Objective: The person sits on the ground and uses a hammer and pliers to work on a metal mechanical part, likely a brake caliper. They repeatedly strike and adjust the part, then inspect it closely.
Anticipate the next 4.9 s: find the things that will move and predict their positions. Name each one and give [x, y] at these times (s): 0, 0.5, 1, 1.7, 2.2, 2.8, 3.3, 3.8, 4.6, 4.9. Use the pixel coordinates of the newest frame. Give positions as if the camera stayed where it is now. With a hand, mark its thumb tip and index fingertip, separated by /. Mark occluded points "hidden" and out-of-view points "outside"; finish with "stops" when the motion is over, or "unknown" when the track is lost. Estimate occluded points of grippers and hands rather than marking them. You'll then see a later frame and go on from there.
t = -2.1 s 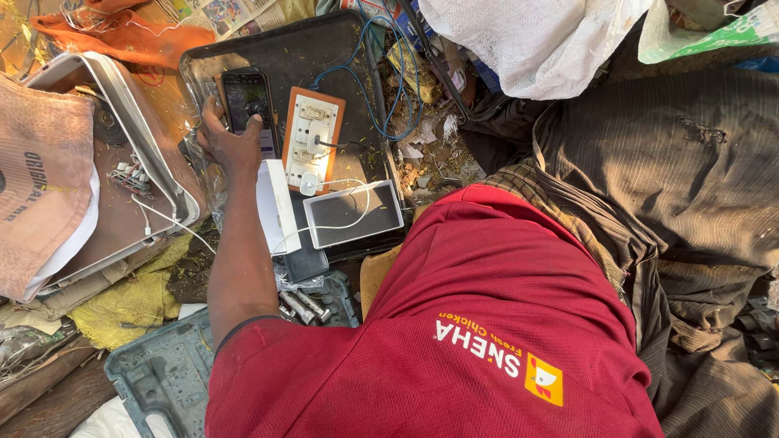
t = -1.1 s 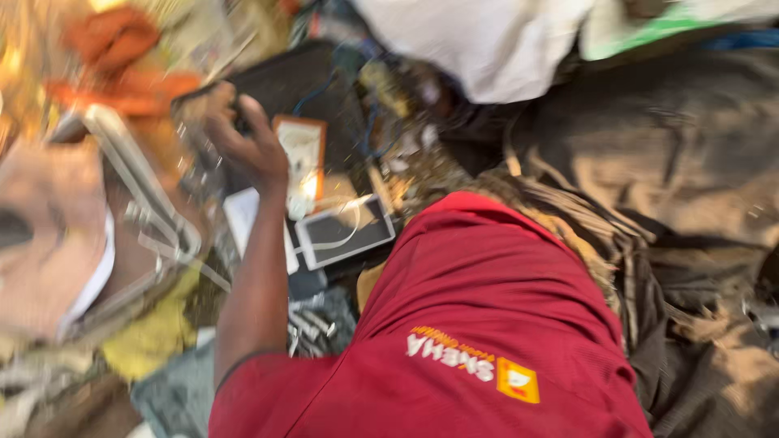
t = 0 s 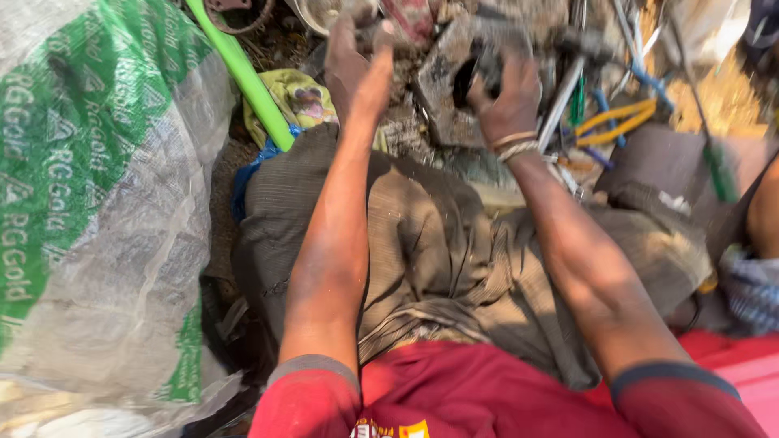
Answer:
dark metal mechanical part with two cylinders: [492, 67] [494, 91] [473, 119] [466, 112] [654, 101] [509, 84] [470, 106] [460, 121] [499, 86] [480, 96]
left hand: [384, 34]/[360, 19] [429, 50]/[424, 42] [447, 68]/[461, 83] [451, 85]/[442, 83] [398, 31]/[407, 53] [388, 13]/[394, 37] [456, 63]/[452, 75] [453, 66]/[457, 78] [399, 32]/[407, 39] [461, 80]/[459, 64]
right hand: [472, 76]/[516, 35] [480, 100]/[506, 77] [527, 88]/[485, 80] [498, 109]/[470, 109] [555, 110]/[625, 61] [485, 96]/[542, 59] [479, 141]/[467, 107] [507, 120]/[449, 135] [509, 91]/[522, 113] [509, 109]/[488, 110]

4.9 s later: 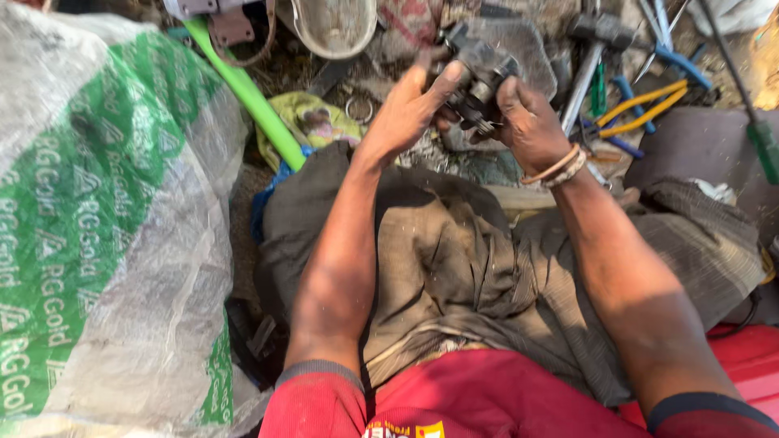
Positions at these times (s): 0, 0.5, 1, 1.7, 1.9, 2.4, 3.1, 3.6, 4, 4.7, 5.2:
dark metal mechanical part with two cylinders: [472, 78] [474, 77] [501, 71] [486, 81] [489, 75] [684, 48] [507, 52] [493, 72] [579, 20] [491, 76] [488, 94]
left hand: [450, 66]/[446, 50] [467, 86]/[453, 46] [435, 59]/[434, 58] [453, 67]/[465, 68] [462, 78]/[469, 65] [395, 35]/[408, 37] [333, 23]/[363, 28] [321, 25]/[359, 26] [322, 25]/[361, 24] [322, 22]/[363, 24] [312, 25]/[355, 15]
right hand: [504, 86]/[483, 90] [449, 132]/[452, 104] [481, 106]/[502, 81] [528, 90]/[471, 85] [539, 76]/[482, 77] [545, 83]/[601, 24] [499, 84]/[528, 40] [475, 89]/[515, 43] [525, 49]/[576, 2] [487, 80]/[507, 49] [449, 128]/[488, 74]

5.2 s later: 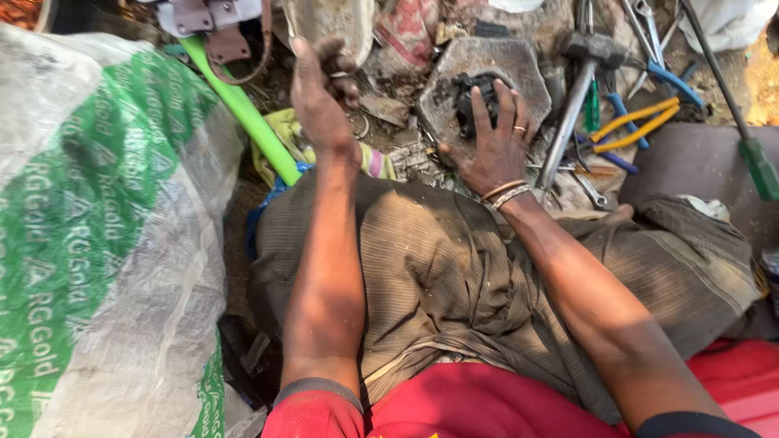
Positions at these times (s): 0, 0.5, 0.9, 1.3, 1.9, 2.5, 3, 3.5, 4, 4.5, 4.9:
dark metal mechanical part with two cylinders: [480, 97] [489, 88] [718, 56] [478, 88] [746, 64] [489, 87] [504, 75] [494, 101] [719, 63] [488, 84] [712, 57]
left hand: [296, 35]/[341, 22] [296, 40]/[343, 30] [310, 33]/[344, 32] [297, 37]/[336, 33] [301, 36]/[344, 33] [293, 39]/[338, 22] [291, 32]/[340, 17] [292, 47]/[332, 32] [284, 45]/[328, 30] [287, 47]/[329, 36] [282, 47]/[313, 19]
right hand: [441, 132]/[479, 77] [538, 54]/[497, 60] [550, 81]/[597, 27] [456, 113]/[490, 66] [666, 104]/[747, 70] [515, 64]/[510, 52] [467, 118]/[493, 69] [542, 72]/[521, 62] [536, 83]/[567, 49] [500, 81]/[515, 65] [614, 94]/[641, 54]

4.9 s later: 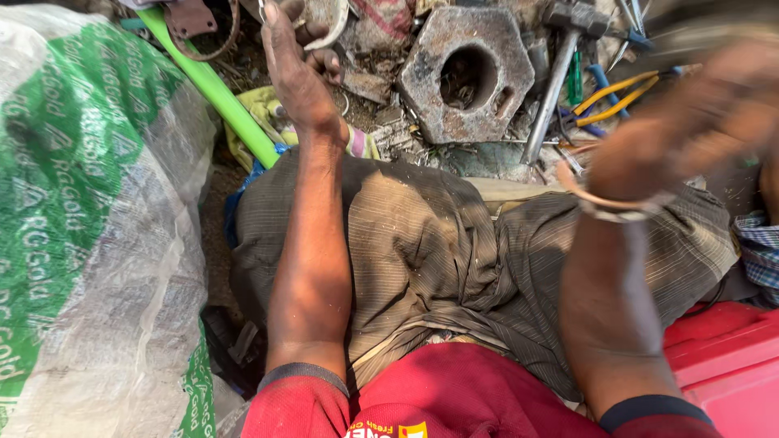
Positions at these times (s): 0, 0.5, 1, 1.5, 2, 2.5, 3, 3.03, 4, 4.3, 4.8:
dark metal mechanical part with two cylinders: [706, 30] [472, 67] [557, 27] [475, 74] [473, 73] [476, 66] [479, 58] [478, 57] [479, 57] [471, 66] [518, 20]
left hand: [269, 24]/outside [265, 29]/[276, 0] [255, 21]/outside [250, 20]/outside [257, 27]/outside [260, 21]/outside [263, 15]/outside [264, 16]/outside [261, 10]/outside [269, 20]/outside [263, 8]/outside
right hand: [609, 70]/[634, 30] [451, 84]/[470, 48] [621, 39]/[616, 13] [443, 93]/[464, 56] [448, 108]/[479, 54] [608, 47]/outside [438, 98]/[468, 54] [440, 94]/[470, 50] [457, 90]/[492, 43] [466, 68]/[490, 42] [523, 29]/outside

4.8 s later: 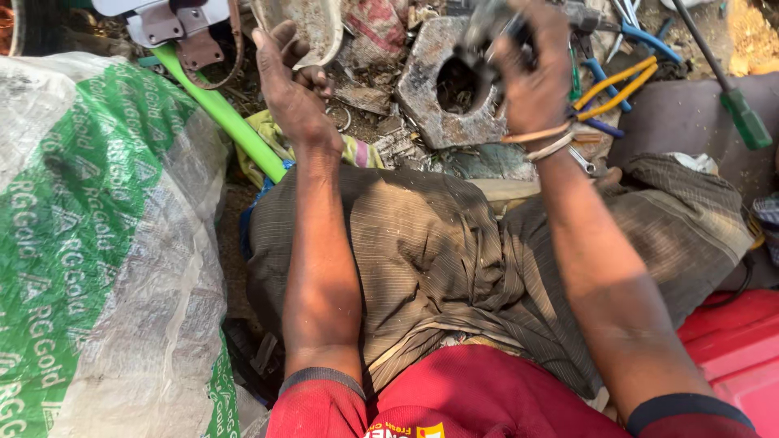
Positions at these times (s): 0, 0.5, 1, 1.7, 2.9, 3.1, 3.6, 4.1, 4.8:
dark metal mechanical part with two cylinders: [497, 33] [465, 90] [670, 26] [485, 78] [399, 59] [398, 64] [383, 61] stops
yellow-handled pliers: [606, 94] [606, 94] [606, 94] [606, 94] [682, 105] [745, 70] [432, 168] [413, 155] [410, 157]
left hand: [258, 45]/[291, 25] [257, 49]/[292, 27] [252, 55]/[292, 25] [379, 27]/[391, 38] [339, 28]/[368, 28] [355, 33]/[368, 30] [332, 43]/[361, 32] [334, 44]/[357, 37] [340, 44]/[360, 40]
right hand: [501, 41]/[519, 6] [525, 65]/[464, 65] [562, 52]/[596, 2] [490, 71]/[493, 61] [687, 118]/[694, 109] [685, 120]/[685, 98] [427, 184]/[412, 180] [412, 168]/[394, 158] [398, 181]/[397, 177]

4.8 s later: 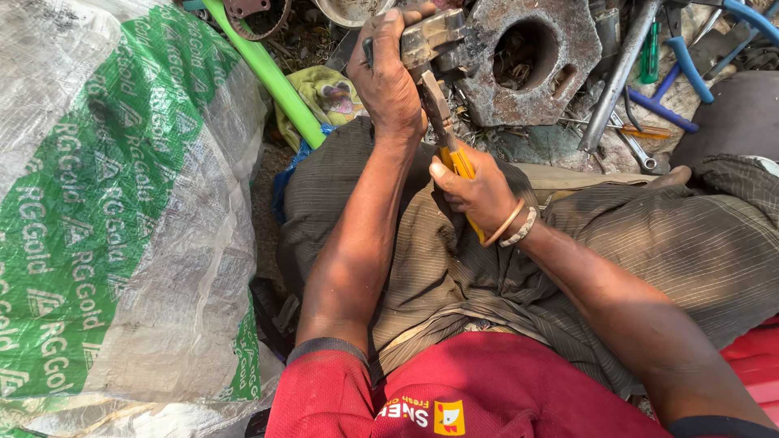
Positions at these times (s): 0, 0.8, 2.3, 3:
dark metal mechanical part with two cylinders: [433, 45] [426, 46] [490, 73] [534, 38]
yellow-handled pliers: [450, 148] [546, 131] [703, 86] [703, 86]
left hand: [389, 20]/[410, 17] [370, 17]/outside [453, 24]/[488, 30] [407, 9]/outside
right hand: [435, 170]/[433, 166] [535, 153]/[535, 155] [543, 38]/[495, 43] [499, 63]/[548, 12]

